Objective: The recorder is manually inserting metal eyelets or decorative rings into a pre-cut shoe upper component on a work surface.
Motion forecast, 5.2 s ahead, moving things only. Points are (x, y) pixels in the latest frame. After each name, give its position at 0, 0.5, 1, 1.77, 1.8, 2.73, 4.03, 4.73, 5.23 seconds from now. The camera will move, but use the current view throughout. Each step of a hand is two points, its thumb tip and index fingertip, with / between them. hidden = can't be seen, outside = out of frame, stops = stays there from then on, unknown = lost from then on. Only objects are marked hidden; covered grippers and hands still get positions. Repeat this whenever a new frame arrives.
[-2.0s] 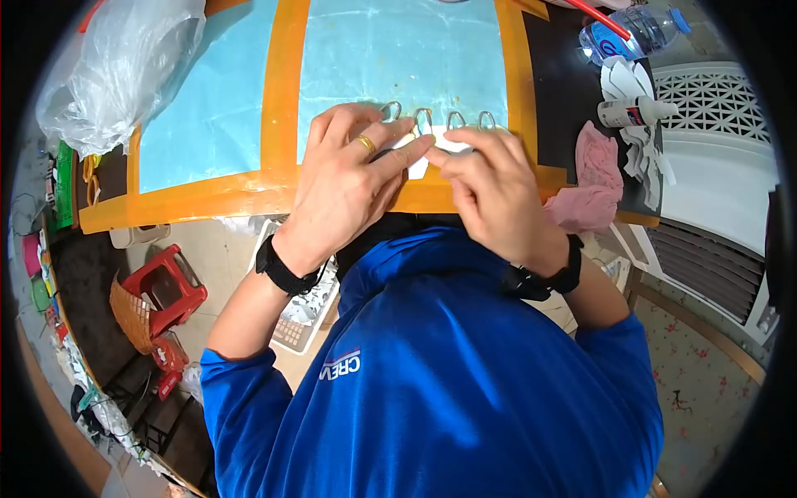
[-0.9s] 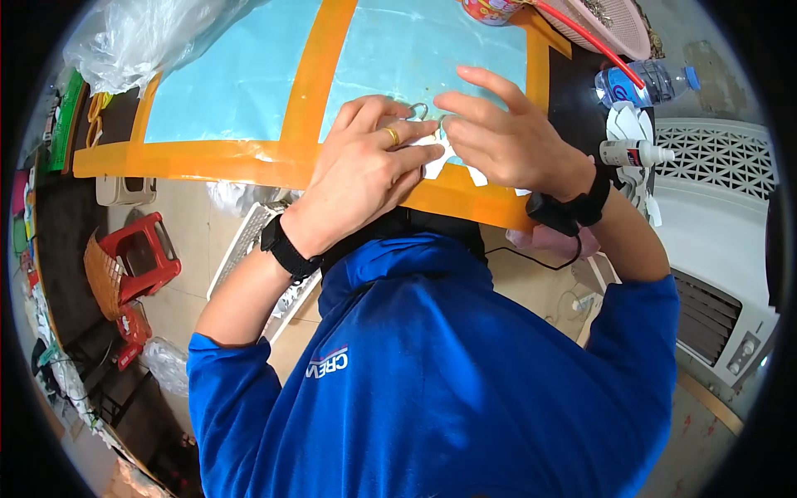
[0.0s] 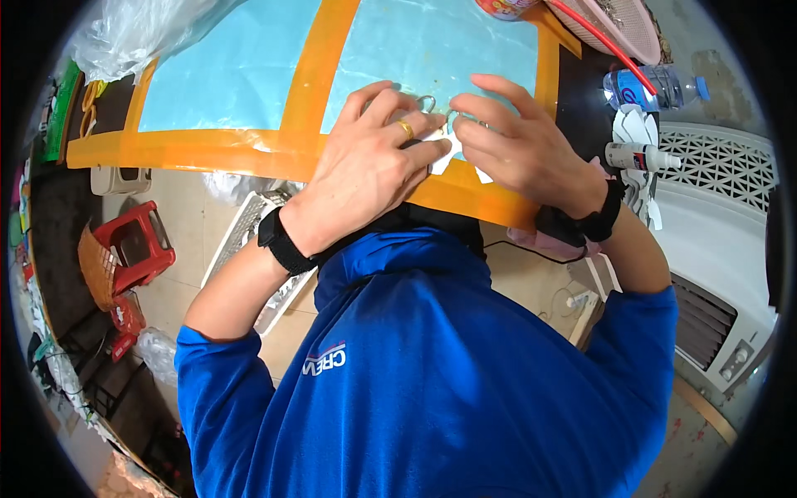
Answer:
white shoe upper piece with metal loops: (452, 143) (454, 141) (454, 139) (448, 141) (448, 142) (435, 144) stops
left hand: (423, 160)/(442, 145) (422, 168)/(445, 153) (430, 166)/(443, 151) (420, 173)/(443, 156) (418, 175)/(442, 159) (426, 121)/(404, 97) (429, 118)/(414, 113) (427, 125)/(416, 118) (413, 127)/(414, 112)
right hand: (472, 145)/(470, 137) (491, 154)/(480, 134) (491, 148)/(477, 132) (473, 140)/(461, 119) (472, 139)/(460, 117) (453, 136)/(464, 120) (459, 133)/(468, 122) (454, 129)/(458, 121) (460, 132)/(466, 125)

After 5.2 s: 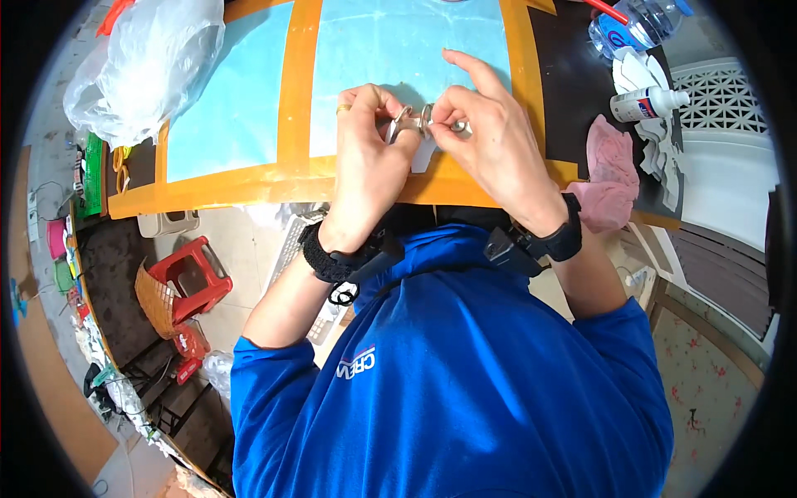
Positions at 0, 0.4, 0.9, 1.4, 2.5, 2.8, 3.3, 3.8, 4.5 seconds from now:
white shoe upper piece with metal loops: (423, 144) (425, 147) (419, 144) (420, 145) (410, 143) (403, 142) (410, 151) stops
left hand: (401, 130)/(395, 116) (410, 126)/(402, 111) (399, 129)/(389, 110) (397, 129)/(394, 114) (396, 141)/(399, 96) (366, 130)/(373, 94) (401, 137)/(396, 94) (401, 143)/(417, 104) (388, 140)/(402, 100)
right hand: (442, 124)/(445, 116) (436, 124)/(444, 126) (438, 136)/(453, 136) (437, 128)/(444, 119) (430, 136)/(445, 136) (425, 132)/(439, 127) (421, 134)/(433, 131) (439, 128)/(434, 105) (450, 148)/(418, 137)

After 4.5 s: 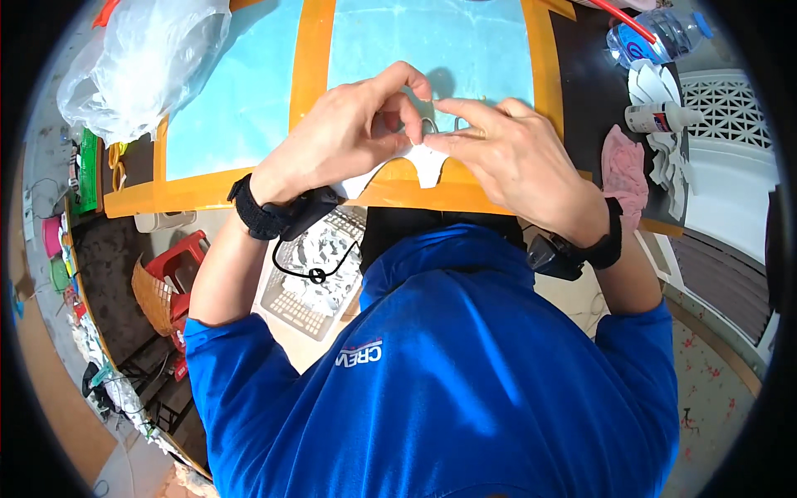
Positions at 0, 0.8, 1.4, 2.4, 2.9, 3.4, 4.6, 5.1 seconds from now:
left hand: (405, 142)/(422, 101) (412, 149)/(394, 139) (402, 139)/(385, 134) (400, 148)/(410, 133) (411, 156)/(427, 130) (413, 154)/(413, 141) (417, 140)/(411, 138) (412, 145)/(414, 131)
right hand: (469, 153)/(437, 140) (456, 166)/(441, 141) (451, 165)/(445, 143) (468, 156)/(447, 138) (458, 144)/(454, 127) (452, 146)/(448, 134) (438, 153)/(443, 138) (441, 143)/(441, 133)

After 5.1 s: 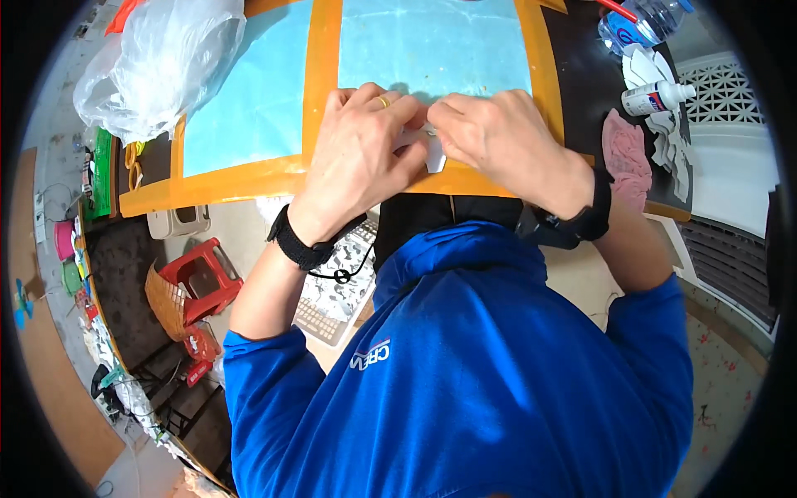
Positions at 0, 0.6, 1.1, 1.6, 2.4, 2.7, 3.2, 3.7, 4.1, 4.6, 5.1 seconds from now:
white shoe upper piece with metal loops: (433, 144) (437, 142) (438, 143) (438, 144) (437, 145) (438, 146) (439, 141) (448, 136) (448, 133) (442, 137) (442, 135)
left hand: (419, 135)/(420, 122) (428, 132)/(423, 121) (425, 128)/(423, 124) (408, 149)/(419, 136) (411, 168)/(420, 148) (402, 175)/(419, 151) (422, 189)/(445, 147) (418, 186)/(444, 150) (417, 183)/(443, 147) (428, 193)/(447, 141) (417, 172)/(427, 147)
right hand: (446, 133)/(446, 123) (443, 129)/(454, 120) (448, 134)/(450, 122) (465, 144)/(470, 141) (469, 175)/(450, 140) (472, 176)/(457, 142) (476, 172)/(461, 143) (487, 121)/(470, 99) (511, 112)/(493, 90) (483, 163)/(461, 142) (490, 166)/(474, 154)

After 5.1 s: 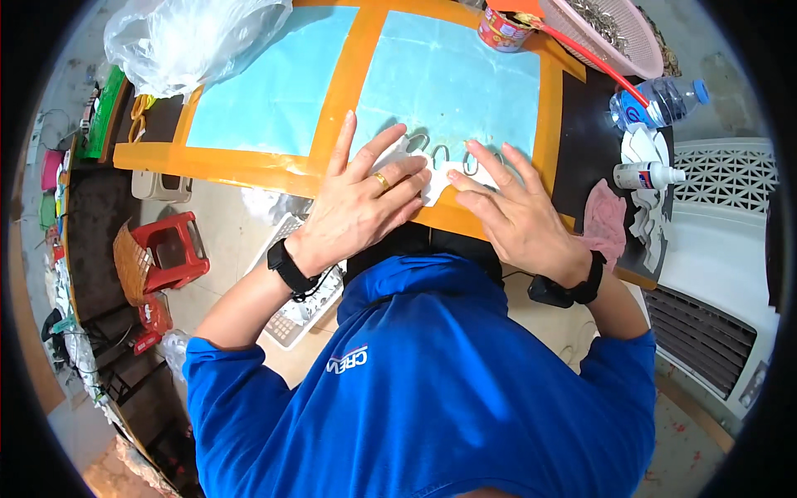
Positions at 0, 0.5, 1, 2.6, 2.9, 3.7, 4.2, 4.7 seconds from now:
white shoe upper piece with metal loops: (443, 172) (449, 176) (446, 175) (429, 173) (426, 168) (419, 169) (426, 173) (426, 170)
left hand: (411, 200)/(427, 179) (416, 200)/(430, 180) (414, 196)/(431, 178) (408, 184)/(408, 173) (375, 127)/(368, 109) (402, 165)/(406, 147) (396, 161)/(394, 144) (394, 150)/(392, 128)
right hand: (480, 210)/(468, 195) (510, 206)/(495, 193) (474, 206)/(453, 181) (435, 175)/(429, 129) (435, 177)/(428, 127) (431, 187)/(423, 166) (444, 250)/(439, 195) (439, 230)/(447, 154)

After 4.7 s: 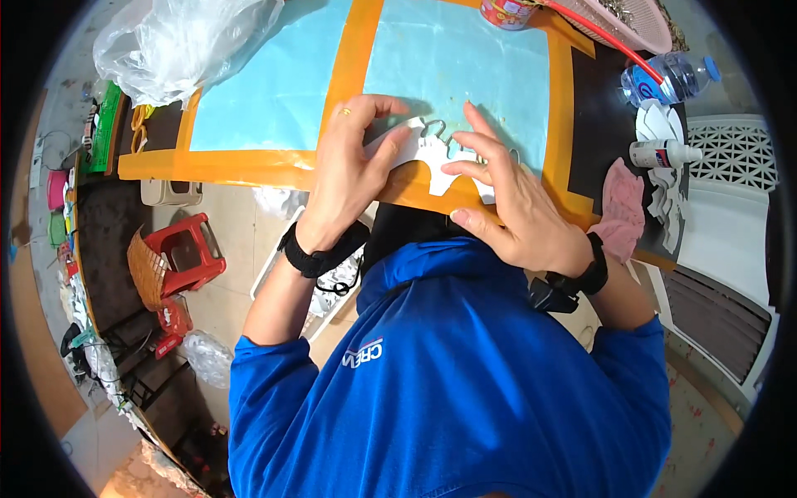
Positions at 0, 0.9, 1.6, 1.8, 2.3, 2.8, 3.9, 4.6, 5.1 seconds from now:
white shoe upper piece with metal loops: (437, 157) (453, 143) (457, 113) (462, 112) (463, 111) (462, 112) (450, 127) stops
left hand: (403, 138)/(399, 116) (403, 153)/(413, 75) (388, 120)/(378, 88) (448, 158)/(450, 148) (474, 134)/(465, 122) (465, 133)/(463, 122) (472, 141)/(440, 108) (471, 140)/(417, 106) (478, 137)/(416, 102)
right hand: (455, 218)/(458, 140) (489, 163)/(490, 116) (482, 126)/(474, 112) (484, 118)/(470, 103) (496, 119)/(476, 95) (497, 122)/(477, 95) (486, 134)/(463, 112) (490, 134)/(492, 123) (491, 135)/(490, 127)

